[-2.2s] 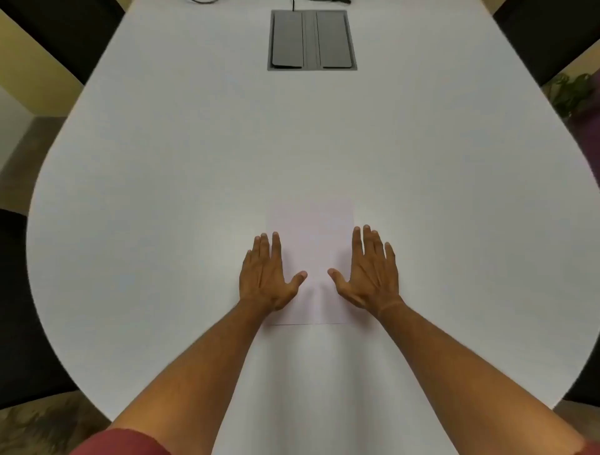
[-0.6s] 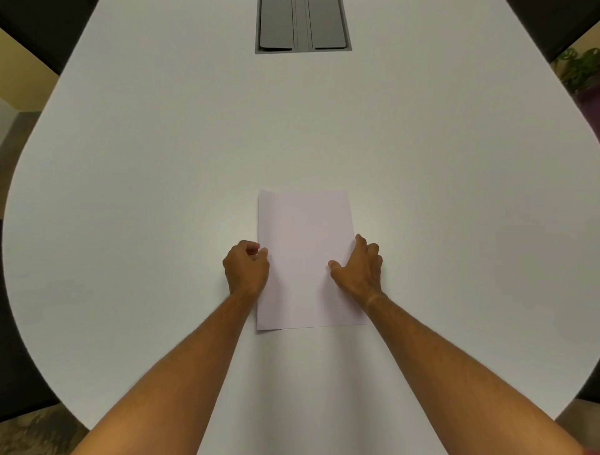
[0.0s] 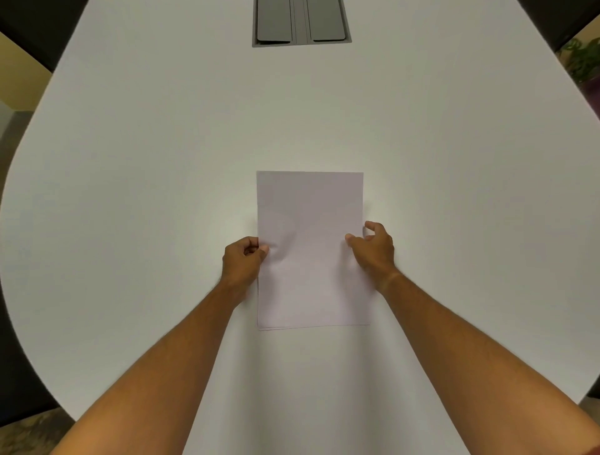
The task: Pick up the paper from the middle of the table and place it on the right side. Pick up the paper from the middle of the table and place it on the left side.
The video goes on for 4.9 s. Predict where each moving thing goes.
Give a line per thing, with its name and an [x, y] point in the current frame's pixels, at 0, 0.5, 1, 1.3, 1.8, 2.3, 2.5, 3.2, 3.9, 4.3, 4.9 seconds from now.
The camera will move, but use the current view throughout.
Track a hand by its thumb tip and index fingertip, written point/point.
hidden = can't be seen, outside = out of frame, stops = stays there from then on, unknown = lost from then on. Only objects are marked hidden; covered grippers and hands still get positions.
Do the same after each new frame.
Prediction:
white paper sheet: [311, 248] [307, 249] [332, 252] [379, 265] [538, 313] [556, 270] [541, 253] [504, 219] [488, 218] [487, 216] [498, 226]
left hand: [265, 249]/[267, 245] [255, 238]/[257, 243] [275, 233]/[274, 239] [313, 241]/[310, 245] [456, 295]/[451, 296] [477, 262]/[477, 265] [471, 251]/[469, 252] [473, 240]/[468, 244] [467, 235]/[466, 240] [467, 233]/[464, 242] [493, 231]/[458, 191]
right hand: [349, 233]/[364, 224] [353, 233]/[358, 235] [386, 240]/[392, 241] [449, 258]/[452, 257] outside outside [599, 209]/[595, 206] [523, 175]/[522, 176] [503, 175]/[502, 176] [504, 172]/[504, 176] [516, 209]/[532, 179]

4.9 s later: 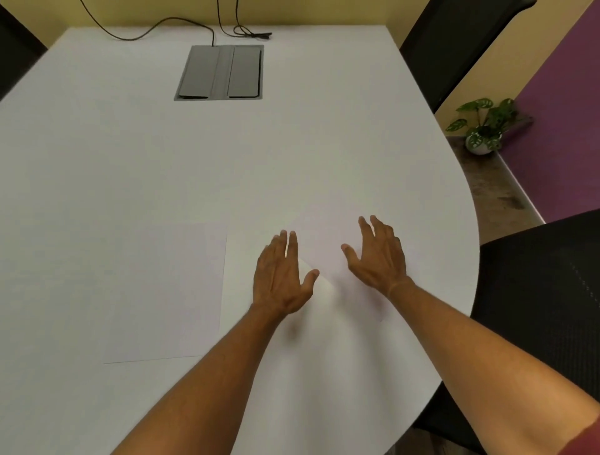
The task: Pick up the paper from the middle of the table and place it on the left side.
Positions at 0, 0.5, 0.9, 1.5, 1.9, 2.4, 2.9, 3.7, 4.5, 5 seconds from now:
left hand: [316, 264]/[289, 228] [284, 292]/[246, 235] [224, 355]/[174, 288] [132, 313]/[92, 266] [127, 304]/[97, 270] [125, 292]/[110, 281] [128, 291]/[117, 281] [124, 285]/[129, 290] [117, 290]/[116, 290] [116, 284]/[115, 278]
right hand: [346, 244]/[365, 218] [310, 288]/[341, 236] [266, 348]/[306, 283] [168, 307]/[204, 253] [171, 293]/[208, 253] [184, 289]/[223, 267] [187, 286]/[220, 268] [193, 291]/[219, 274] [196, 291]/[219, 277] [196, 290]/[219, 264]

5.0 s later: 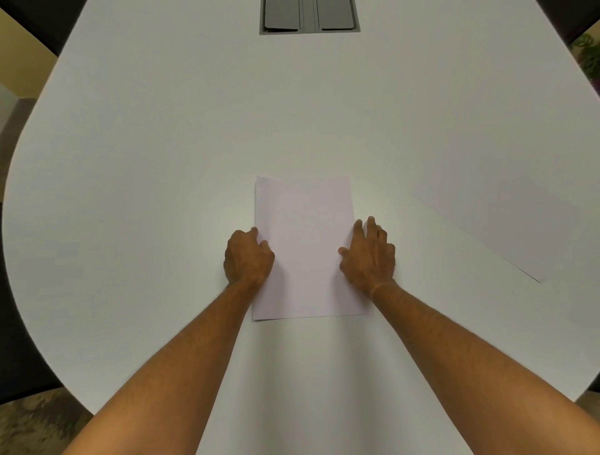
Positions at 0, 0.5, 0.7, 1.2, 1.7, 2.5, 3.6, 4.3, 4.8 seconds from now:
white paper sheet: [306, 245] [307, 244] [305, 241] [303, 239] [281, 245] [175, 250] [137, 220] stops
left hand: [260, 239]/[252, 233] [259, 233]/[257, 234] [259, 230]/[257, 233] [254, 229]/[251, 231] [216, 233]/[213, 239] [89, 222]/[84, 239] [109, 176]/[109, 180] [116, 179]/[114, 181] [118, 180]/[114, 181]
right hand: [343, 247]/[361, 220] [343, 245]/[363, 217] [343, 236]/[364, 213] [349, 227]/[356, 221] [333, 230]/[337, 238] [229, 235]/[234, 242] [152, 248]/[156, 250] [145, 246]/[155, 249] [139, 250]/[150, 251]

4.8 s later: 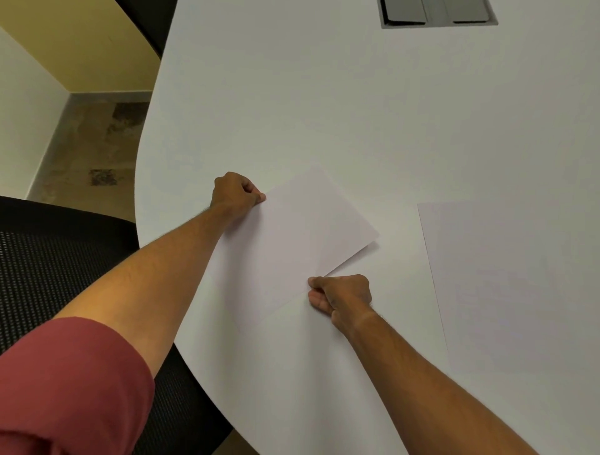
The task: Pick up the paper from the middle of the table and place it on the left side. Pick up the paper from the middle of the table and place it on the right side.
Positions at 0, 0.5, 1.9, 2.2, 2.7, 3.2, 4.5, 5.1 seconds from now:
white paper sheet: [497, 284] [497, 284] [497, 284] [497, 284] [497, 284] [497, 280] [512, 274] outside
left hand: [261, 198]/[255, 199] [275, 203]/[255, 182] [526, 343]/[478, 276] [538, 342]/[485, 282] [492, 292]/[438, 266] [464, 270]/[427, 261] [454, 260]/[458, 262] [561, 265]/[558, 266]
right hand: [307, 283]/[314, 284] [315, 269]/[327, 271] [596, 359]/outside outside [558, 300]/[580, 254] [532, 300]/[555, 254] [574, 263]/[587, 266] outside

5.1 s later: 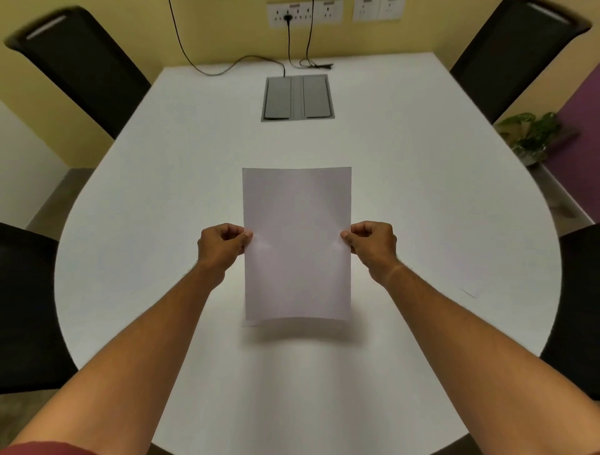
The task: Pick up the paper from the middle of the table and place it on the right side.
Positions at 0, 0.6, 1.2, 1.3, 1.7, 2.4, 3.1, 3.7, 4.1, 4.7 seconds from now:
white paper sheet: [297, 244] [318, 226] [496, 336] [569, 380] outside outside outside outside outside [575, 86]
left hand: [249, 234]/[246, 235] [256, 216]/[253, 218] [429, 302]/[419, 299] [509, 338]/[494, 335] outside outside outside outside outside outside
right hand: [342, 233]/[345, 233] [381, 231]/[385, 232] outside outside unknown

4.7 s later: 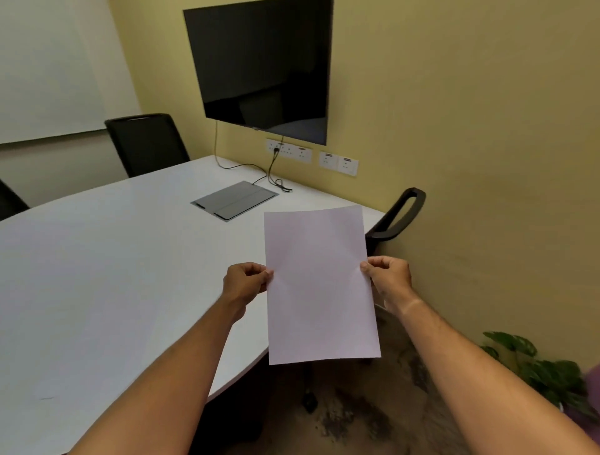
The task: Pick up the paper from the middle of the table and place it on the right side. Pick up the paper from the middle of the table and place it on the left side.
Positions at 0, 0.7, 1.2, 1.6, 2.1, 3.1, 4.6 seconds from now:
white paper sheet: [319, 284] [280, 226] [283, 210] [291, 216] [303, 228] [305, 230] [294, 200]
left hand: [270, 273]/[268, 277] [242, 232]/[241, 233] [252, 219]/[252, 220] [268, 228]/[267, 230] [287, 238]/[286, 241] [290, 237]/[287, 241] [275, 171]/[257, 151]
right hand: [362, 266]/[361, 265] [304, 218]/[306, 218] [299, 202]/[302, 202] [302, 205]/[303, 204] [312, 217]/[313, 217] [313, 221]/[315, 222] [282, 169]/[294, 152]

